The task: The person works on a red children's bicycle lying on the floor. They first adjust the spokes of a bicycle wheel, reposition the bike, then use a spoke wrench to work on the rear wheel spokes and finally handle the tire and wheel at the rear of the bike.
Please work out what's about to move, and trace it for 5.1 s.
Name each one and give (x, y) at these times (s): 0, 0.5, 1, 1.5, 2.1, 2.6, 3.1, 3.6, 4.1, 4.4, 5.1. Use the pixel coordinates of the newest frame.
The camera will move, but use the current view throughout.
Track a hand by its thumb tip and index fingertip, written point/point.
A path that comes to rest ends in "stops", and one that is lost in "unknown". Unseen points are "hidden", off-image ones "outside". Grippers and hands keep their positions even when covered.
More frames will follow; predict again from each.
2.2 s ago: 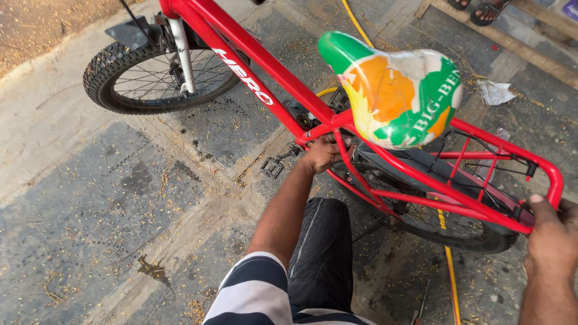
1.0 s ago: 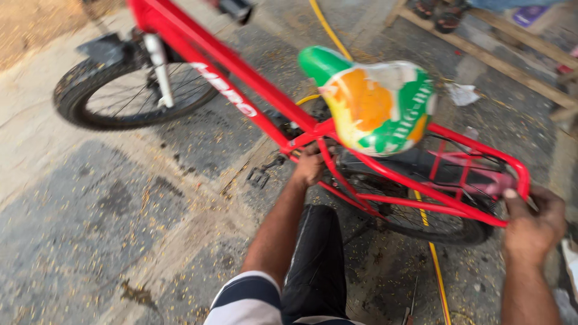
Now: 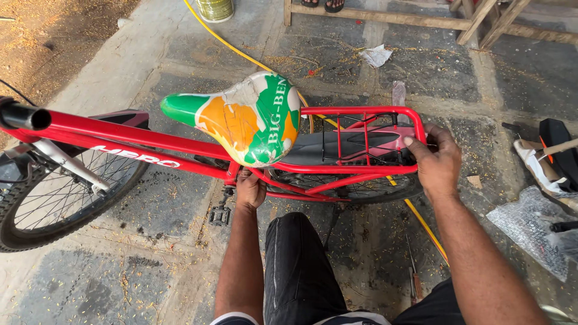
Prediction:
red children's bicycle: (242, 155) (238, 155) (239, 159) (239, 160) (238, 160) (239, 160) (240, 161) (244, 161) (235, 163) (232, 162) (215, 158)
left hand: (261, 163)/(259, 151) (261, 165)/(259, 154) (263, 165)/(260, 152) (263, 166)/(260, 153) (265, 172)/(268, 166) (259, 175)/(264, 167) (258, 177)/(263, 168) (261, 173)/(263, 162) (259, 188)/(254, 180) (369, 207)/(369, 201) (385, 170)/(385, 170)
right hand: (408, 139)/(423, 127) (408, 140)/(420, 129) (411, 139)/(421, 128) (412, 140)/(421, 130) (412, 141)/(421, 131) (412, 140)/(423, 130) (411, 142)/(423, 131) (409, 141)/(430, 127) (429, 160)/(446, 152) (398, 227)/(407, 226) (421, 207)/(425, 196)

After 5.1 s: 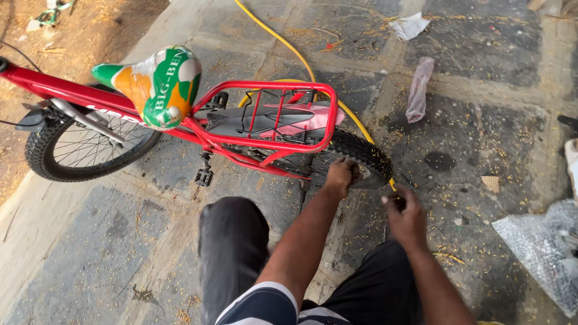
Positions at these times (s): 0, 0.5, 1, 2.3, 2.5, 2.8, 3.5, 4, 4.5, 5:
red children's bicycle: (188, 125) (195, 130) (199, 133) (199, 129) (198, 129) (200, 130) (204, 128) (203, 129) (198, 134) (197, 132)
left hand: (357, 154)/(358, 154) (359, 160)/(365, 166) (361, 157)/(366, 168) (362, 151)/(368, 155) (364, 152)/(369, 156) (362, 152)/(368, 156) (360, 157)/(363, 158) stops
right hand: (385, 199)/(395, 188) (377, 179)/(393, 155) (380, 180)/(395, 159) (372, 167)/(377, 145) (372, 165)/(381, 141) (373, 167)/(385, 142) (381, 174)/(398, 153) (381, 175)/(397, 156) (381, 179)/(397, 161) (381, 180)/(398, 159)

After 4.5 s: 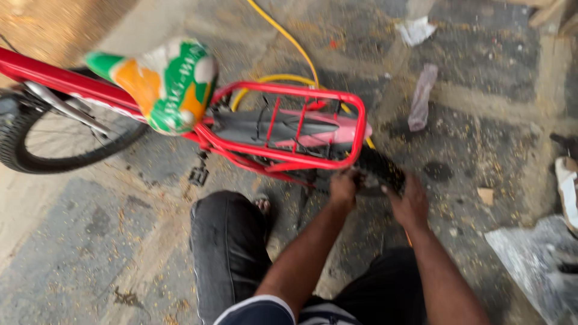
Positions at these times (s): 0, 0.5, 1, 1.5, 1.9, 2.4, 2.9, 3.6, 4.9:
red children's bicycle: (197, 131) (196, 129) (194, 129) (194, 127) (251, 139) (251, 139) (251, 139) (206, 133) (185, 142)
screwdriver with dark red handle: hidden hidden hidden hidden hidden hidden (368, 303) (482, 277) (368, 204)
left hand: (359, 164)/(362, 162) (363, 165)/(365, 165) (350, 186)/(356, 184) (349, 197)/(354, 194) (323, 246)/(322, 246) (326, 230)/(320, 232) (210, 158)/(200, 143) (334, 140)/(312, 94) (304, 149)/(290, 129)
right hand: (384, 186)/(401, 169) (385, 188)/(402, 168) (383, 191)/(401, 172) (386, 196)/(405, 173) (428, 262)/(439, 257) (398, 316)/(403, 314) (369, 303)/(378, 293) (461, 271)/(468, 280) (368, 211)/(373, 203)

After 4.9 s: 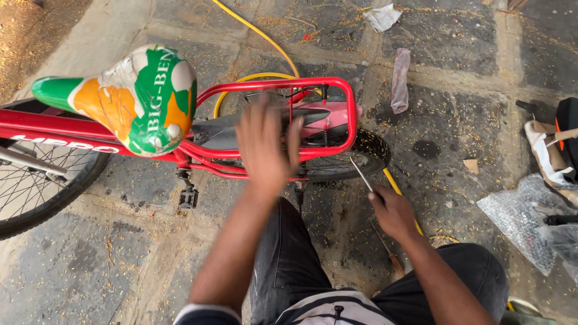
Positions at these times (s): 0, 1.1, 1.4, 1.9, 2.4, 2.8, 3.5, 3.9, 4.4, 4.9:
red children's bicycle: (181, 147) (176, 143) (169, 146) (165, 145) (165, 146) (166, 144) (136, 162) (146, 162) (169, 152) (169, 154)
screwdriver with dark red handle: (369, 187) (388, 185) (384, 166) (366, 179) (381, 160) (354, 185) (370, 221) (378, 239) (397, 186) (401, 155)
left hand: (309, 138)/(293, 119) (359, 150)/(329, 136) (355, 152)/(327, 140) (345, 154)/(324, 144) (351, 154)/(329, 147) (358, 166)/(333, 144) (318, 187)/(295, 173) (311, 167)/(296, 166) (320, 156)/(303, 149) (323, 160)/(298, 148)
right hand: (371, 194)/(373, 185) (393, 195)/(392, 185) (389, 176)/(384, 166) (363, 187)/(365, 177) (386, 166)/(393, 172) (348, 186)/(351, 185) (329, 246)/(327, 224) (370, 241)/(373, 236) (407, 202)/(405, 185) (413, 168)/(405, 156)

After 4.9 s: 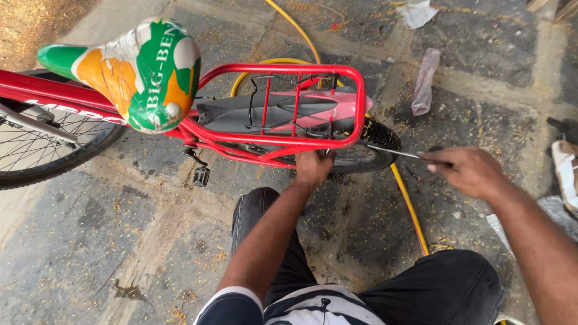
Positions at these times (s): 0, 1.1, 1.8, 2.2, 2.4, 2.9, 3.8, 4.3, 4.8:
red children's bicycle: (183, 125) (178, 124) (173, 123) (165, 132) (168, 129) (164, 127) stops
screwdriver with dark red handle: (415, 156) (412, 174) (340, 186) (381, 175) (393, 170) (363, 174) (392, 164) (387, 156) (366, 178)
left hand: (334, 152)/(311, 136) (320, 146)/(305, 138) (323, 145)/(313, 141) (289, 142)/(259, 133) (295, 143)/(264, 133) (291, 142)/(288, 144) (287, 145)/(283, 146) (284, 139)/(279, 140) (288, 143)/(287, 144)
right hand: (426, 170)/(419, 158) (411, 175)/(419, 180) (344, 168)/(333, 173) (376, 175)/(378, 171) (391, 172)/(396, 173) (357, 165)/(355, 172) (385, 165)/(391, 166) (378, 162)/(388, 162) (355, 177)/(358, 174)

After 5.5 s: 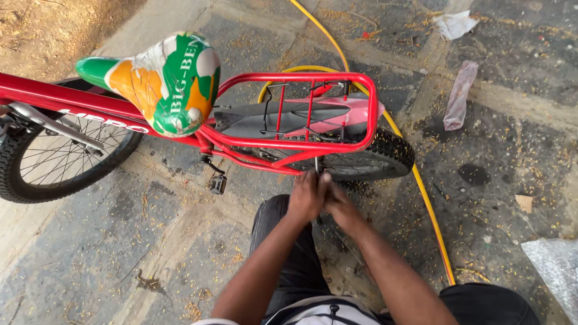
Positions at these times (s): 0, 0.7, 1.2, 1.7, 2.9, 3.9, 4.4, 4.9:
screwdriver with dark red handle: (318, 176) (381, 194) (367, 179) (412, 195) hidden (372, 191) (365, 190) (387, 188)
left hand: (329, 175)/(320, 172) (337, 116)/(313, 74) (334, 116)/(310, 77) (375, 185)/(359, 165) (382, 177)/(360, 164) (379, 178)/(357, 172) (337, 96)/(313, 65) (322, 112)/(292, 92)
right hand: (320, 199)/(315, 182) (376, 196)/(373, 200) (368, 186)/(369, 183) (414, 209)/(417, 195) (352, 181)/(354, 168) (371, 183)/(371, 184) (368, 175)/(364, 183) (341, 188)/(343, 183)

